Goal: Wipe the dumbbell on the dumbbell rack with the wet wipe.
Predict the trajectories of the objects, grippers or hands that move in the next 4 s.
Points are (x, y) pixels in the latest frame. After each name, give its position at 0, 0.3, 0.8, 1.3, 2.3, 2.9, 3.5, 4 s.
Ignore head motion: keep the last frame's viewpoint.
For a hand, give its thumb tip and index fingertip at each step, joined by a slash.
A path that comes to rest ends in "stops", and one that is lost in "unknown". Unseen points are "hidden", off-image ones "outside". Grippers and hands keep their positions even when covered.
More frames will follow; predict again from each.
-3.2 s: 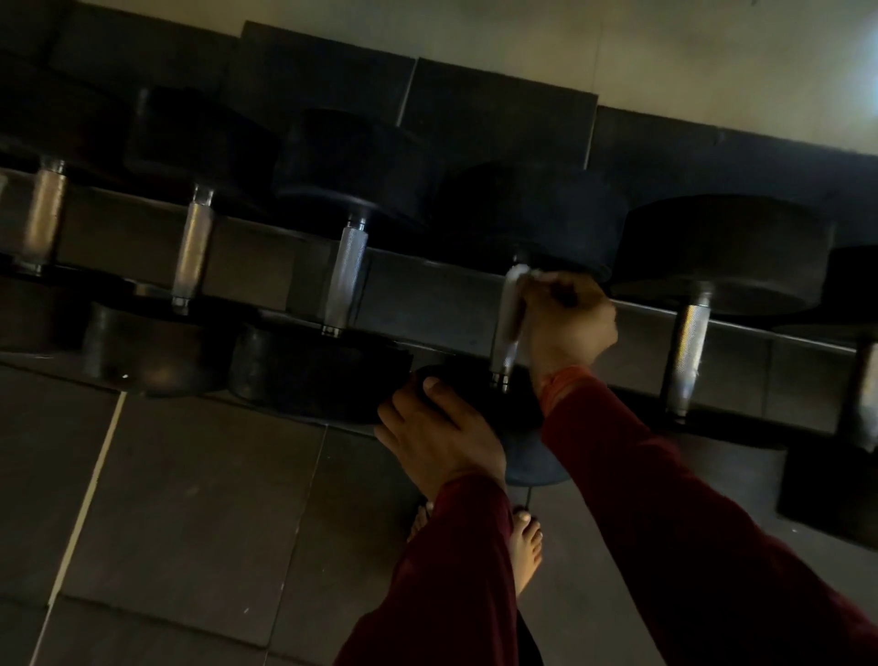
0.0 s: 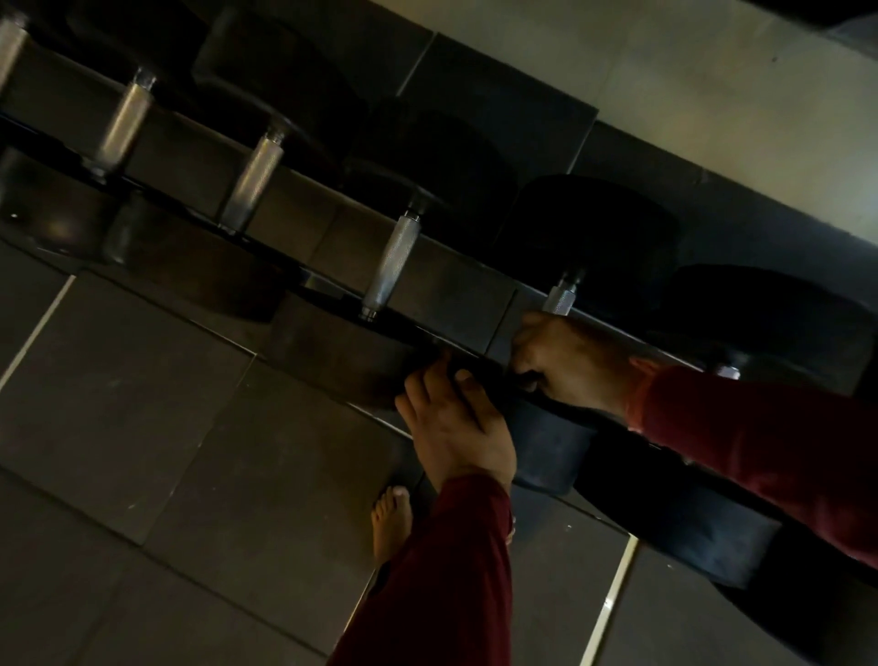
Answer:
white wet wipe: hidden hidden hidden hidden (577, 296) (582, 299) (576, 311) (572, 321)
right hand: (518, 368)/(525, 383) (498, 351)/(504, 362) (544, 376)/(549, 386) (536, 366)/(540, 363) (575, 295)/(570, 309) (575, 300)/(568, 305) (547, 306)/(537, 297) (565, 336)/(573, 332)

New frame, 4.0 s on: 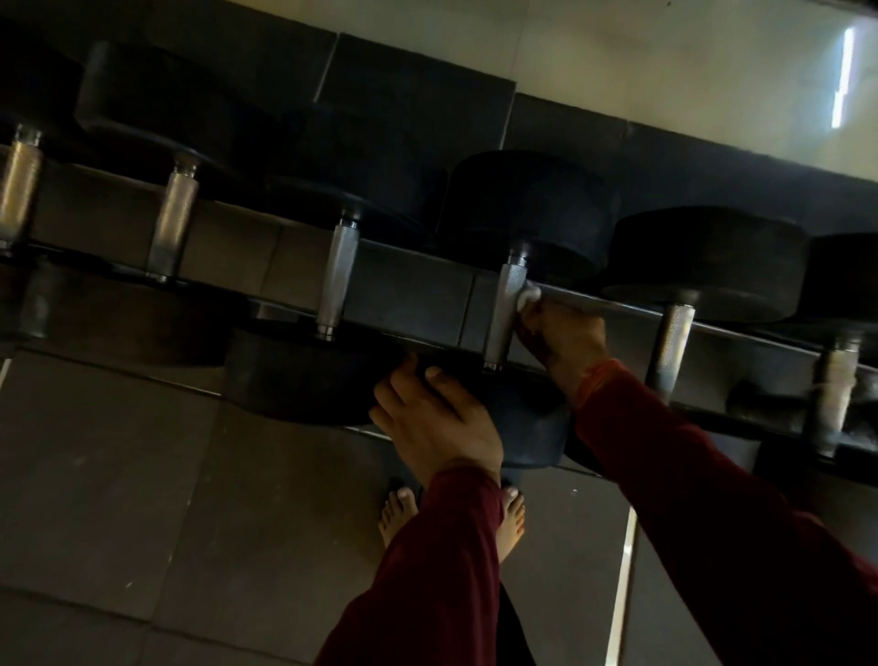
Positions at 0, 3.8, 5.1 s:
white wet wipe: (528, 295) hidden (683, 381)
left hand: (431, 373)/(418, 362) (621, 402)/(609, 401) (636, 404)/(612, 401)
right hand: (525, 311)/(531, 305) (653, 389)/(640, 390) (686, 378)/(687, 380)

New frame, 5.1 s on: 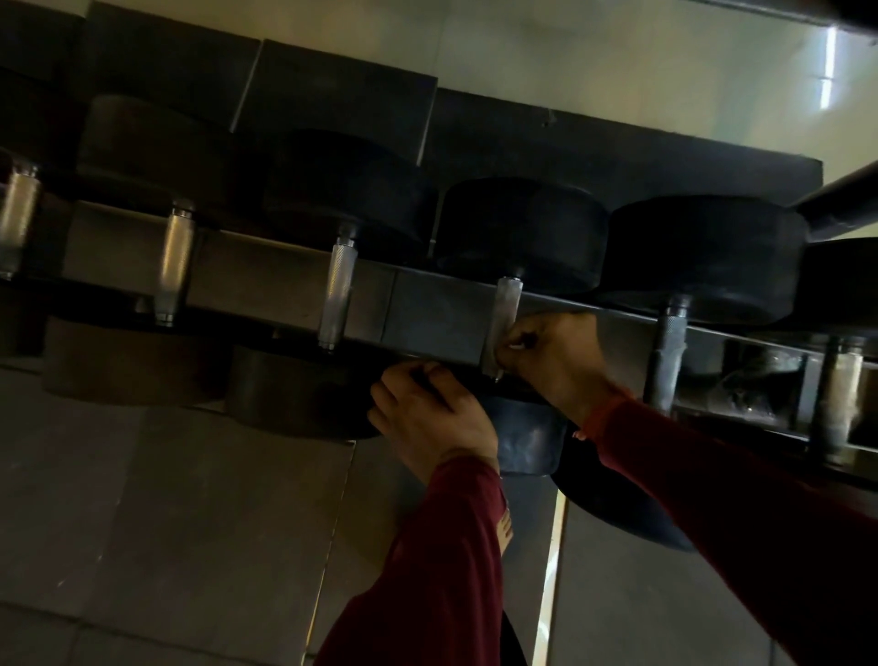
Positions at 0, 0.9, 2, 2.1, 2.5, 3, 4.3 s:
white wet wipe: (502, 350) (523, 292) (491, 279) (491, 279) (513, 290) (511, 335) (488, 337)
right hand: (505, 347)/(506, 349) (520, 286)/(531, 300) (500, 316)/(488, 306) (500, 315)/(490, 309) (520, 296)/(523, 290) (509, 328)/(521, 338) (497, 318)/(495, 326)

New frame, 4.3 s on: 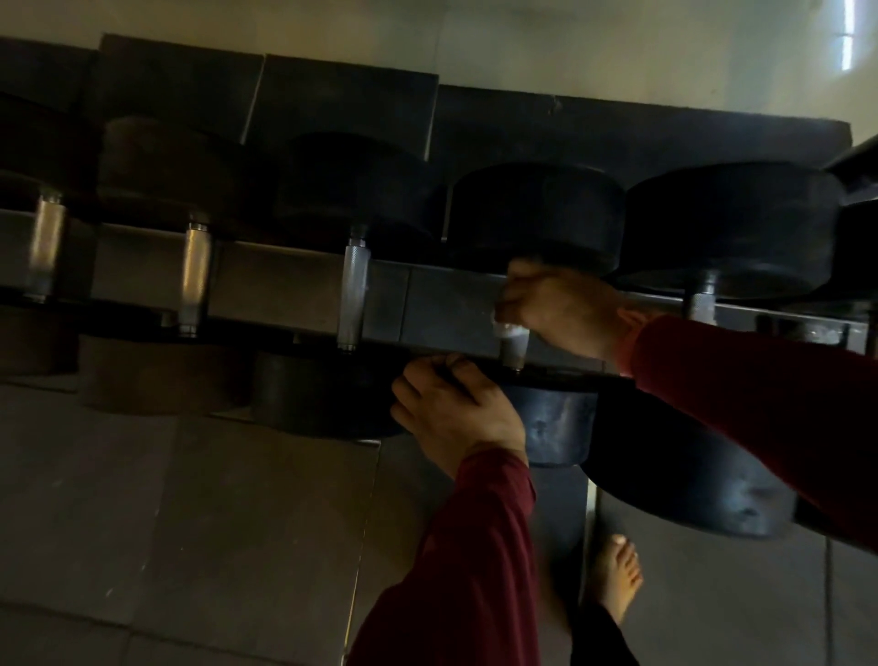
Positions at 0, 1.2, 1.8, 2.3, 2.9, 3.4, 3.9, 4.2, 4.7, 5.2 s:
white wet wipe: (506, 328) hidden hidden hidden hidden (690, 360) (714, 308) (712, 305) (717, 294) (724, 296)
left hand: (456, 362)/(443, 368) (661, 418)/(645, 414) (654, 416)/(648, 415) (657, 416)/(646, 415) (662, 416)/(646, 415) stops

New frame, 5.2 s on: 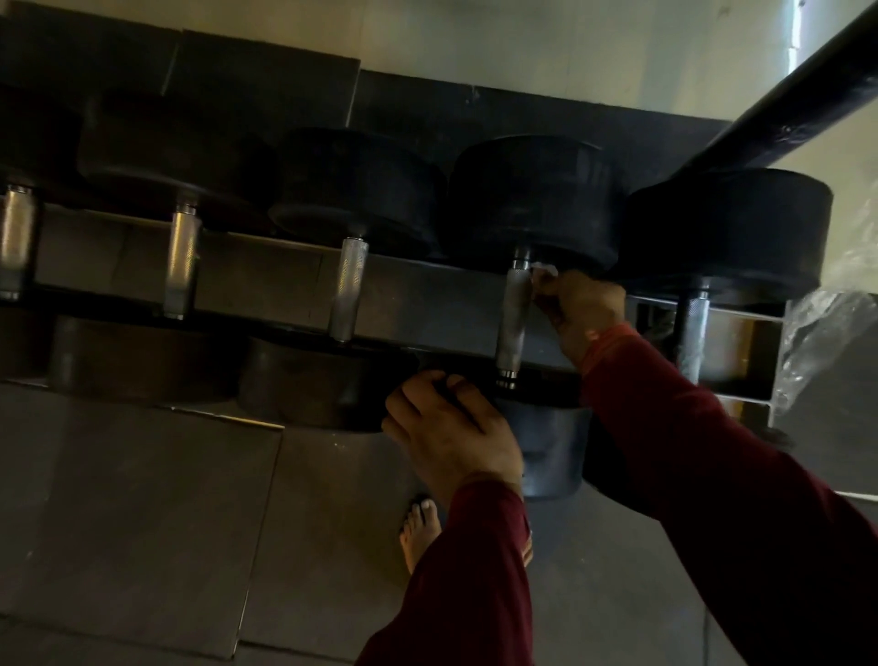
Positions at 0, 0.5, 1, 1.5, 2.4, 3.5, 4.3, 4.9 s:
white wet wipe: (543, 272) (513, 282) (523, 346) (522, 335) (502, 329) hidden hidden (688, 400)
left hand: (456, 382)/(443, 379) (454, 382)/(443, 379) (457, 384)/(444, 380) (455, 383)/(442, 382) (453, 383)/(441, 379) (692, 424)/(661, 401) stops
right hand: (538, 274)/(542, 277) (505, 295)/(503, 292) (525, 343)/(527, 348) (525, 334)/(525, 337) (515, 318)/(502, 324) (686, 384)/(678, 387) (703, 412)/(700, 412) (712, 388)/(694, 387)

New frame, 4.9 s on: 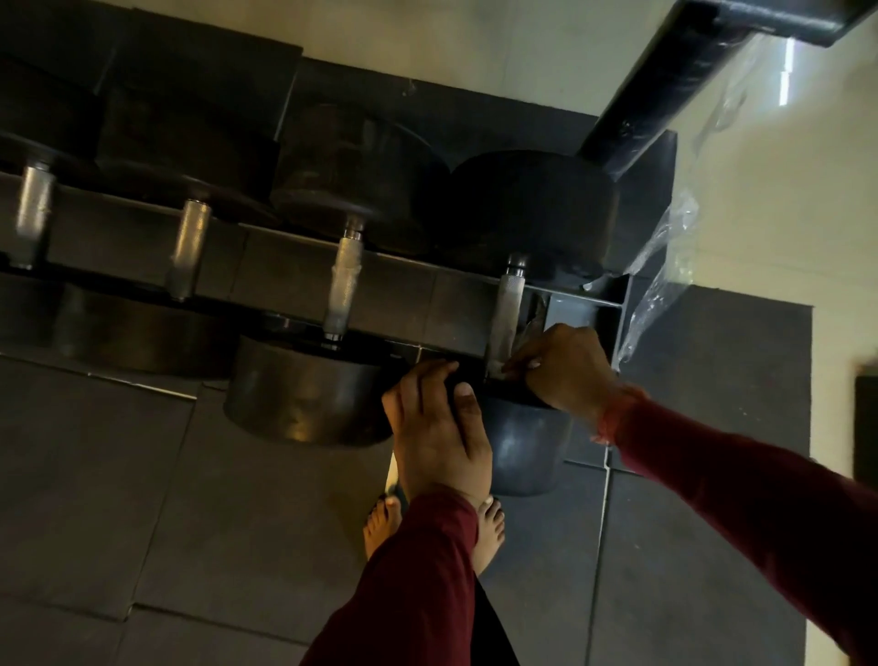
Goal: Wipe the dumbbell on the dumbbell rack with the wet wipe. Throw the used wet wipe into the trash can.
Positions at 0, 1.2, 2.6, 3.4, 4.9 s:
white wet wipe: (502, 371) (504, 297) hidden (513, 312) (407, 303)
left hand: (456, 383)/(451, 367) (458, 385)/(452, 369) (456, 385)/(452, 371) (457, 385)/(453, 369) (268, 327)/(283, 309)
right hand: (522, 359)/(510, 358) (514, 298)/(513, 288) (495, 287)/(491, 283) (524, 313)/(530, 303) (403, 313)/(392, 304)

